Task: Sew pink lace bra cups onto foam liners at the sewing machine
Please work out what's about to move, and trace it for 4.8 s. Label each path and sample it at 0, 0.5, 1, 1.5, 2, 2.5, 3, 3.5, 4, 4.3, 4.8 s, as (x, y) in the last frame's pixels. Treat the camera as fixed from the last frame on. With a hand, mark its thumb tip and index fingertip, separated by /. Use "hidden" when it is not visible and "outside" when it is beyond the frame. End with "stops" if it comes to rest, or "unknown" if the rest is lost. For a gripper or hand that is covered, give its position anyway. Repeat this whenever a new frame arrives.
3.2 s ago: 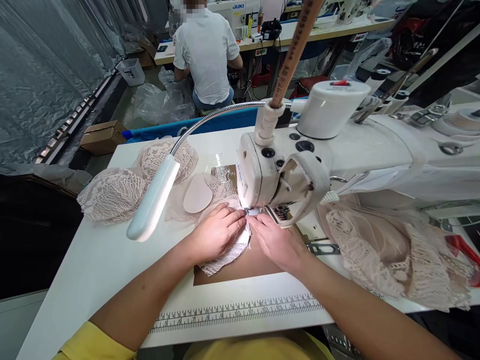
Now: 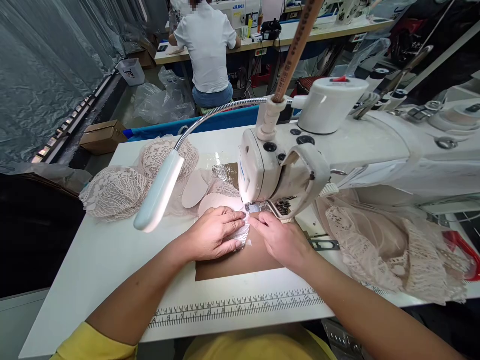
pink lace bra cup with foam liner: (225, 208) (223, 210) (223, 211) (224, 211) (224, 209) (224, 205) (221, 201) (219, 194) (217, 195) (219, 215) (212, 211)
left hand: (240, 244)/(248, 224) (237, 238)/(245, 231) (239, 243)/(248, 237) (238, 244)/(251, 241) (241, 238)/(250, 231) (242, 229)/(248, 216) (237, 227)/(248, 219) (232, 219)/(245, 211) (232, 219)/(235, 211) (236, 230)/(230, 228) (244, 235)/(251, 221)
right hand: (268, 227)/(249, 218) (267, 232)/(247, 228) (256, 248)/(246, 243) (261, 243)/(250, 243) (263, 243)/(251, 243) (263, 241)/(252, 240) (267, 228)/(249, 221) (266, 224)/(249, 215) (265, 223)/(251, 215) (265, 220)/(254, 214) (264, 225)/(249, 215)

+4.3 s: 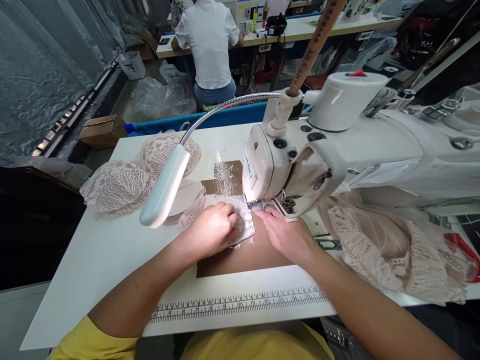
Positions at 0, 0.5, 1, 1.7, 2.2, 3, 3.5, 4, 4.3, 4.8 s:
pink lace bra cup with foam liner: (221, 212) (214, 208) (218, 210) (222, 212) (215, 208) (214, 199) (213, 199) (212, 195) (212, 194) (208, 192)
black thread snips: (329, 243) (329, 243) (329, 243) (329, 243) (329, 243) (329, 243) (329, 243) (329, 243) (329, 243) (316, 237)
left hand: (239, 228)/(232, 225) (247, 232)/(253, 219) (230, 241)/(240, 233) (235, 226)/(226, 231) (243, 232)/(251, 223) (236, 224)/(249, 214) (236, 228)/(248, 222) (232, 222)/(245, 215) (231, 217)/(244, 209) (230, 215)/(241, 202)
right hand: (267, 218)/(256, 212) (266, 223)/(252, 213) (265, 222)/(252, 213) (252, 224)/(251, 228) (256, 231)/(254, 235) (264, 225)/(251, 216) (264, 226)/(250, 219) (263, 224)/(247, 215) (262, 223)/(247, 211) (276, 231)/(262, 222)

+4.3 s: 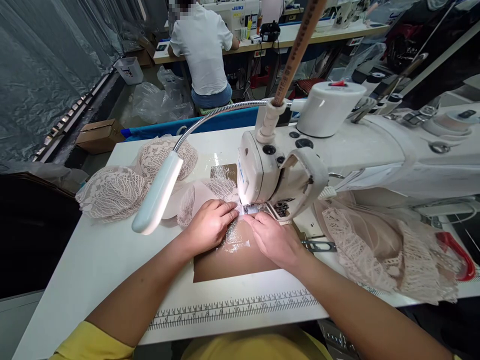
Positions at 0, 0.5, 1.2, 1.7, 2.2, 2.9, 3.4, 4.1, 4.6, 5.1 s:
pink lace bra cup with foam liner: (209, 198) (204, 197) (231, 283) (230, 279) (229, 287) (228, 294) (231, 296) (235, 290) (240, 280) (240, 278)
black thread snips: (320, 245) (309, 239) (295, 232) (282, 241) (258, 248) (245, 250) (251, 238) (254, 288) (265, 247) (266, 246)
left hand: (227, 221)/(240, 212) (227, 218)/(237, 205) (228, 269)/(239, 237) (235, 247)/(234, 239) (235, 251)/(237, 247) (240, 261)/(223, 265) (241, 259)/(237, 260) (223, 261)/(224, 273) (207, 250)/(220, 238) (203, 251)/(198, 259)
right hand: (258, 226)/(243, 214) (272, 234)/(258, 225) (313, 242)/(293, 231) (289, 249)/(271, 232) (252, 252)/(240, 238) (243, 254)/(238, 250) (241, 245)/(238, 232) (255, 268)/(250, 275) (261, 249)/(260, 252) (259, 249)/(246, 230)

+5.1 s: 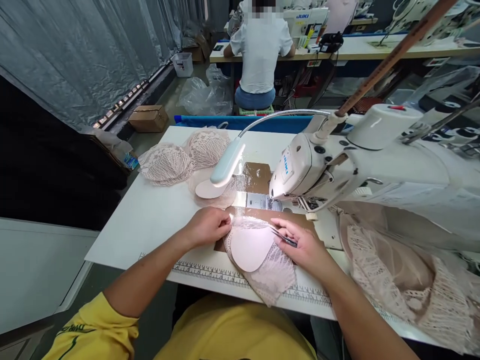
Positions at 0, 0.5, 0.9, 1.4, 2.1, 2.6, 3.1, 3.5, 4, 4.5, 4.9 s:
pink lace bra cup with foam liner: (257, 255) (247, 264) (244, 266) (291, 281) stops
pink lace bra cup with foam liner: (211, 189) (211, 189) (226, 190) (227, 228) (221, 238) (226, 235) (230, 235) (231, 237) stops
black thread snips: (285, 238) (282, 244) (255, 260) (292, 244) (260, 218) (261, 211) (261, 219) (259, 218) (262, 216) (259, 217) (256, 220)
left hand: (229, 226)/(223, 231) (252, 229)/(253, 219) (233, 192)/(231, 184) (236, 205)/(232, 210) (238, 220)/(234, 216) (247, 218)/(247, 219) (253, 218)/(253, 218) (253, 221)/(252, 224) (232, 217)/(232, 213) (249, 218)/(249, 220) (250, 223)/(249, 226)
right hand: (278, 238)/(268, 221) (272, 245)/(267, 238) (262, 258)/(250, 253) (289, 246)/(281, 250) (250, 222)/(251, 216) (260, 213)/(255, 206) (254, 220)/(251, 214) (251, 221)/(250, 211) (253, 219)/(256, 224) (260, 217)/(255, 213) (254, 223)/(251, 221)

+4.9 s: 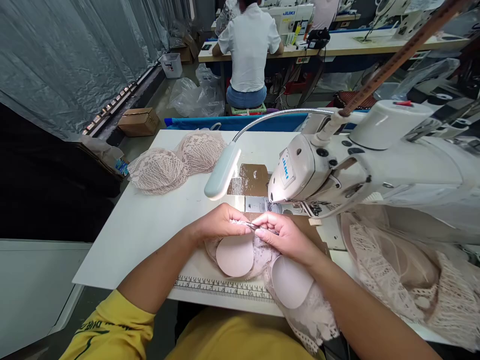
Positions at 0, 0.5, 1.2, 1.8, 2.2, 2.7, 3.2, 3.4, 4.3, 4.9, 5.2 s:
pink lace bra cup with foam liner: (297, 292) (300, 291) (300, 306) (300, 306) (301, 291) (248, 256) (203, 148) stops
pink lace bra cup with foam liner: (235, 253) (233, 255) (233, 268) (233, 269) (234, 260) (178, 253) (156, 169) (150, 165) (154, 173) stops
black thread snips: (257, 227) (280, 235) (263, 248) (263, 245) (314, 262) (263, 240) (192, 171) (240, 220) outside (415, 311) (357, 234)
pink lace and mesh bra cup: hidden hidden hidden hidden hidden hidden hidden hidden hidden (273, 287) (197, 240)
left hand: (251, 231)/(250, 234) (250, 233)/(251, 232) (255, 247)/(247, 249) (257, 246)/(246, 249) (242, 246)/(234, 239) (175, 236)/(177, 241) (159, 171)/(162, 158) (171, 192)/(171, 175) (393, 257)/(371, 257) outside (174, 309)/(196, 296)
right hand: (255, 231)/(252, 228) (280, 235)/(276, 233) (257, 242)/(254, 238) (254, 239)/(254, 238) (299, 262)/(297, 246) (260, 235)/(252, 237) (200, 171)/(190, 159) (249, 221)/(239, 222) outside (373, 287)/(349, 278) (339, 223)/(330, 224)

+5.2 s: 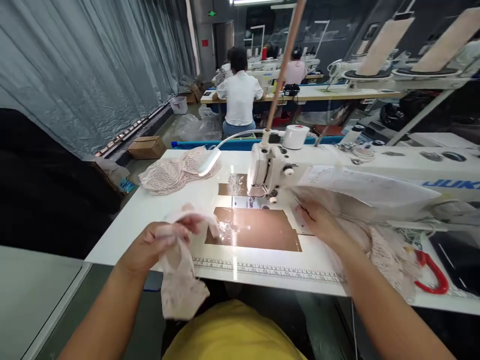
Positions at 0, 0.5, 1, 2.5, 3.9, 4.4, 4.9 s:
black thread snips: (305, 211) (221, 240) (218, 243) (304, 225) stops
pink lace and mesh bra cup: (181, 285) (185, 284) (181, 287) (233, 277) (165, 209) stops
pink lace and mesh bra cup: (192, 221) (202, 212) (216, 213) (216, 213) (250, 242) (239, 265) (239, 283)
left hand: (176, 236)/(189, 234) (208, 254)/(216, 252) (209, 260)/(207, 266) (226, 227)/(230, 231) (212, 268)/(219, 234) (209, 267)/(216, 280) (238, 260)/(239, 260)
right hand: (297, 208)/(294, 213) (222, 243)/(216, 245) (214, 244)/(214, 254) (246, 277)/(244, 281) (239, 284)/(241, 292) (264, 258)/(265, 257) (246, 259)/(240, 244)

